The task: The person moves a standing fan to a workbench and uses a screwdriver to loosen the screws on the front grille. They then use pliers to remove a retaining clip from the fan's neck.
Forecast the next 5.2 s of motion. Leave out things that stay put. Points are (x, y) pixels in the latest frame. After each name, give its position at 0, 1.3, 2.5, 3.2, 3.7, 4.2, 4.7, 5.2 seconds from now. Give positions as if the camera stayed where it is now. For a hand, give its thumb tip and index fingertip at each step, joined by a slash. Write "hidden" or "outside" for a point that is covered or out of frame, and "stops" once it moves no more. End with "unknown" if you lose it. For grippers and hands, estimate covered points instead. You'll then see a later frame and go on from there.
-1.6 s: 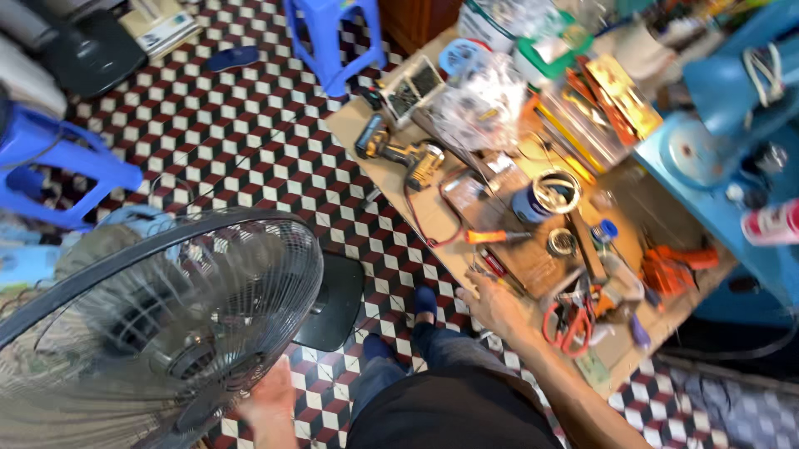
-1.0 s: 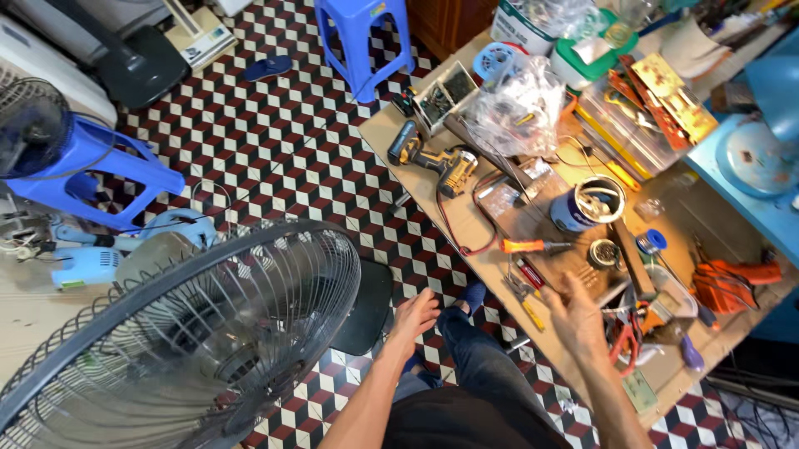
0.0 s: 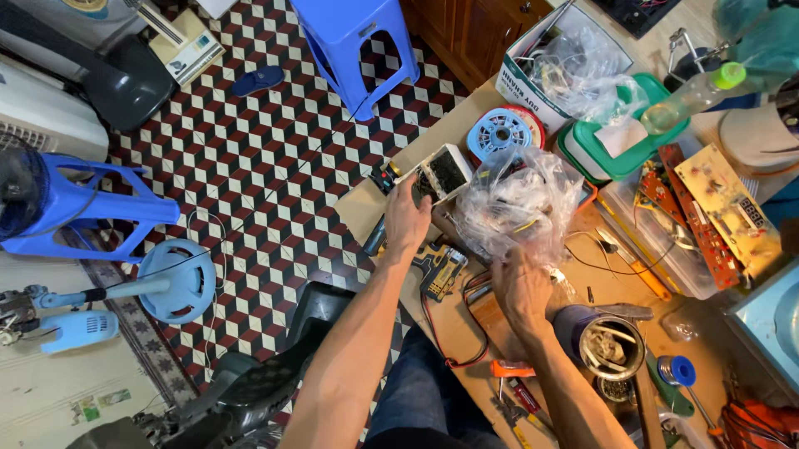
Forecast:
clear plastic bag of parts: (518, 206) (521, 212) (567, 71) (546, 85) stops
white two-compartment screw box: (437, 177) (429, 190) (429, 190) (436, 183) (426, 179) (528, 249) (592, 301) (591, 272)
thin bent wire: (597, 258) (597, 258) (597, 258) (578, 256) (582, 234) outside outside outside
left hand: (428, 201)/(412, 175) (490, 203)/(494, 184) (523, 123)/(526, 103) (446, 200)/(428, 135) (447, 193)/(426, 127) (531, 272)/(581, 193) (595, 331)/(689, 299) (628, 353)/(697, 307)
right hand: (494, 262)/(508, 256) (555, 210)/(544, 208) (552, 60)/(552, 46) (509, 270)/(521, 264) (516, 262)/(522, 263) (666, 439)/(684, 435) outside outside

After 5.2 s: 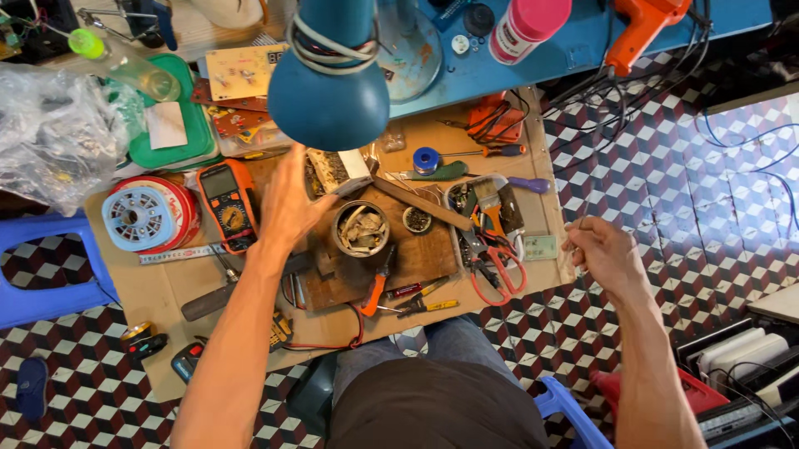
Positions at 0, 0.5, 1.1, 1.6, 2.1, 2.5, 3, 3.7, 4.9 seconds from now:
thin bent wire: (562, 231) (495, 169) (487, 145) hidden hidden hidden hidden hidden hidden
wooden-handled hammer: (281, 272) (281, 272) (241, 286) (303, 299) (286, 280) stops
orange multimeter: (230, 206) (230, 206) (230, 206) (230, 206) (203, 214) (206, 205) (210, 186) (240, 181) (240, 181)
small black and yellow headlamp: (144, 340) (144, 340) (144, 340) (144, 340) (144, 340) (144, 340) (144, 340) (99, 333) outside
left hand: (335, 198)/(297, 136) (326, 329)/(288, 328) (160, 321)/(180, 319) (289, 360)/(316, 344) (207, 248)/(183, 263) (218, 226)/(198, 252) (224, 215)/(233, 235) (148, 309)/(124, 324) outside
right hand: (578, 237)/(571, 235) (507, 192)/(503, 189) (499, 221)/(500, 198) (456, 219)/(459, 198) (360, 277)/(355, 246) (404, 252)/(402, 227) (393, 230)/(387, 209) (372, 282)/(366, 262) outside

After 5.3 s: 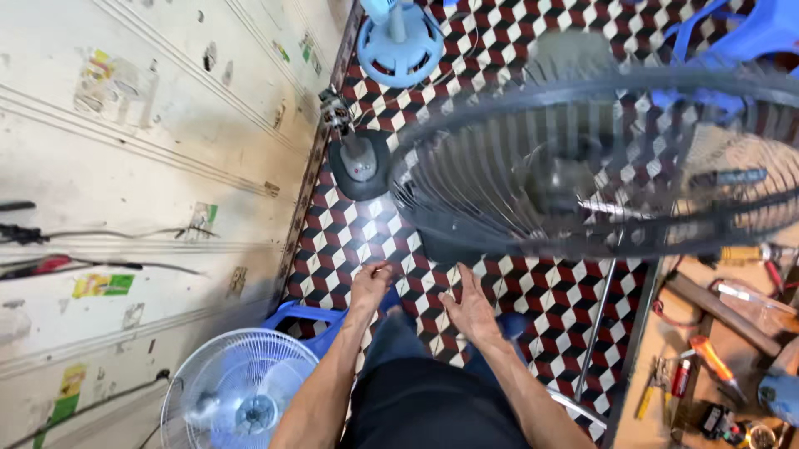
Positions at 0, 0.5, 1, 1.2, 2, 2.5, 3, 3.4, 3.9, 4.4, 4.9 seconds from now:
dark green standing fan: (574, 168) (574, 168) (574, 168) (574, 168) (550, 137) (576, 135) (578, 141) (553, 206) (522, 320) (500, 316) (417, 226)
left hand: (389, 268)/(389, 265) (404, 175)/(409, 169) (467, 93)/(487, 61) (497, 102)/(515, 85) (510, 99)/(521, 87) (440, 129)/(445, 117) (435, 156)/(437, 156) (450, 165)/(444, 187) (436, 193)/(420, 212) (425, 179)/(428, 200) (373, 96)/(397, 114)
right hand: (442, 293)/(464, 261) (433, 241)/(458, 226) (393, 163)/(423, 160) (394, 150)/(426, 151) (421, 149)/(446, 159) (487, 116)/(515, 146) (526, 108)/(544, 134) (508, 131)/(521, 140) (490, 234)/(501, 251) (466, 245)/(481, 261) (447, 203)/(490, 223)

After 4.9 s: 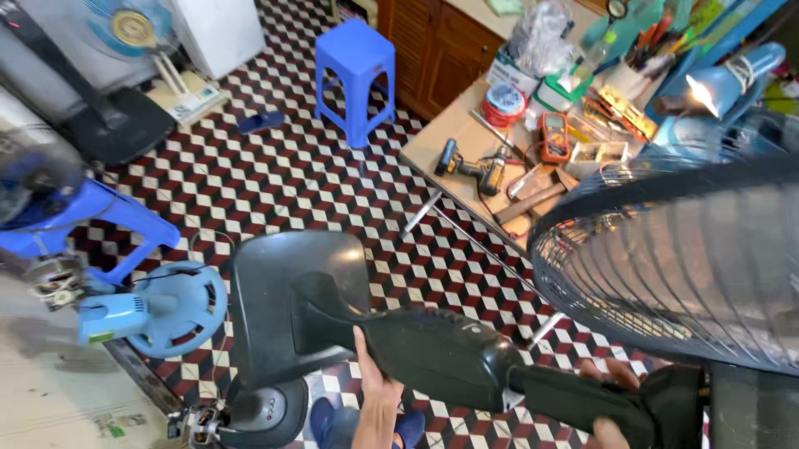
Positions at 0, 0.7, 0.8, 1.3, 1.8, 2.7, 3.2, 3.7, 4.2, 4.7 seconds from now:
dark green standing fan: (562, 393) (503, 205) (497, 167) (501, 76) (519, 16) (558, 72) (559, 85) (573, 89) (596, 65) (611, 68)
left hand: (355, 330)/(382, 318) (311, 124)/(354, 101) (324, 83)/(367, 72) outside outside outside outside outside outside outside/(634, 19)
right hand: (585, 367)/(606, 342) (610, 263)/(609, 236) (598, 232)/(599, 211) (587, 127)/(587, 119) (582, 67)/(580, 68) (556, 72)/(554, 81) (537, 109)/(535, 120) (524, 123)/(523, 130) (505, 120)/(504, 123) (679, 240)/(649, 238)

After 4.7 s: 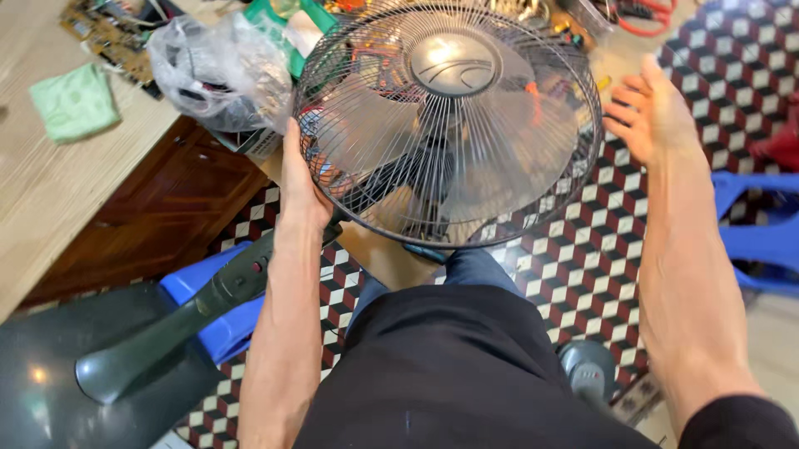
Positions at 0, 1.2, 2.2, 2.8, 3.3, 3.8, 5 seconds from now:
dark green standing fan: (412, 156) (421, 152) (455, 128) (470, 124) (479, 128) (483, 135) (473, 136)
left hand: (288, 123)/(325, 120) (299, 142)/(320, 137) (340, 40)/(346, 61) (346, 35)/(345, 55) outside outside/(401, 8) outside/(404, 8)
right hand: (649, 59)/(617, 81) (590, 35)/(554, 63) outside outside outside outside (605, 52)/(587, 56)

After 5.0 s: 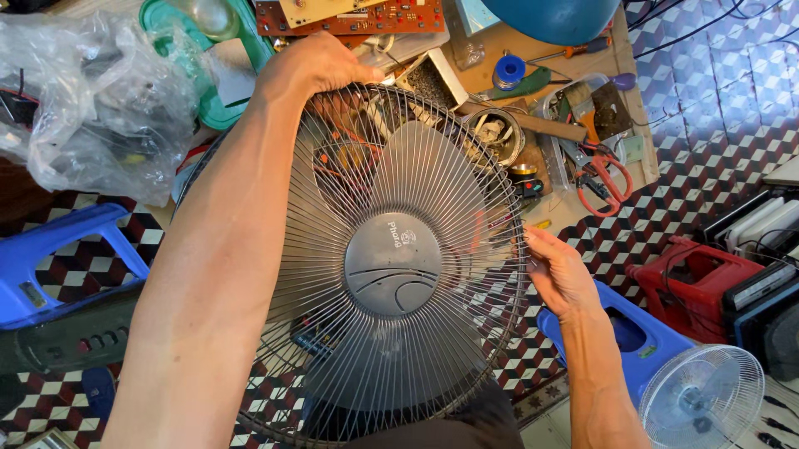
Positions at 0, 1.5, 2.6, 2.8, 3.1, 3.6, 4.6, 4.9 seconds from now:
dark green standing fan: (375, 264) (362, 272) (384, 258) (374, 262) (371, 258) (372, 260) (345, 266) (348, 266)
left hand: (379, 81)/(350, 72) (376, 82)/(357, 83) (415, 82)/(388, 74) (427, 93)/(394, 83) (426, 90)/(391, 75) (384, 74)/(367, 85) (259, 94)/(264, 112) (260, 93)/(267, 113)
right hand: (530, 236)/(516, 226) (401, 79)/(405, 96) (435, 90)/(430, 103) (434, 90)/(428, 103) (431, 92)/(428, 110) (434, 98)/(428, 108) (315, 80)/(320, 96) (311, 81)/(321, 100)

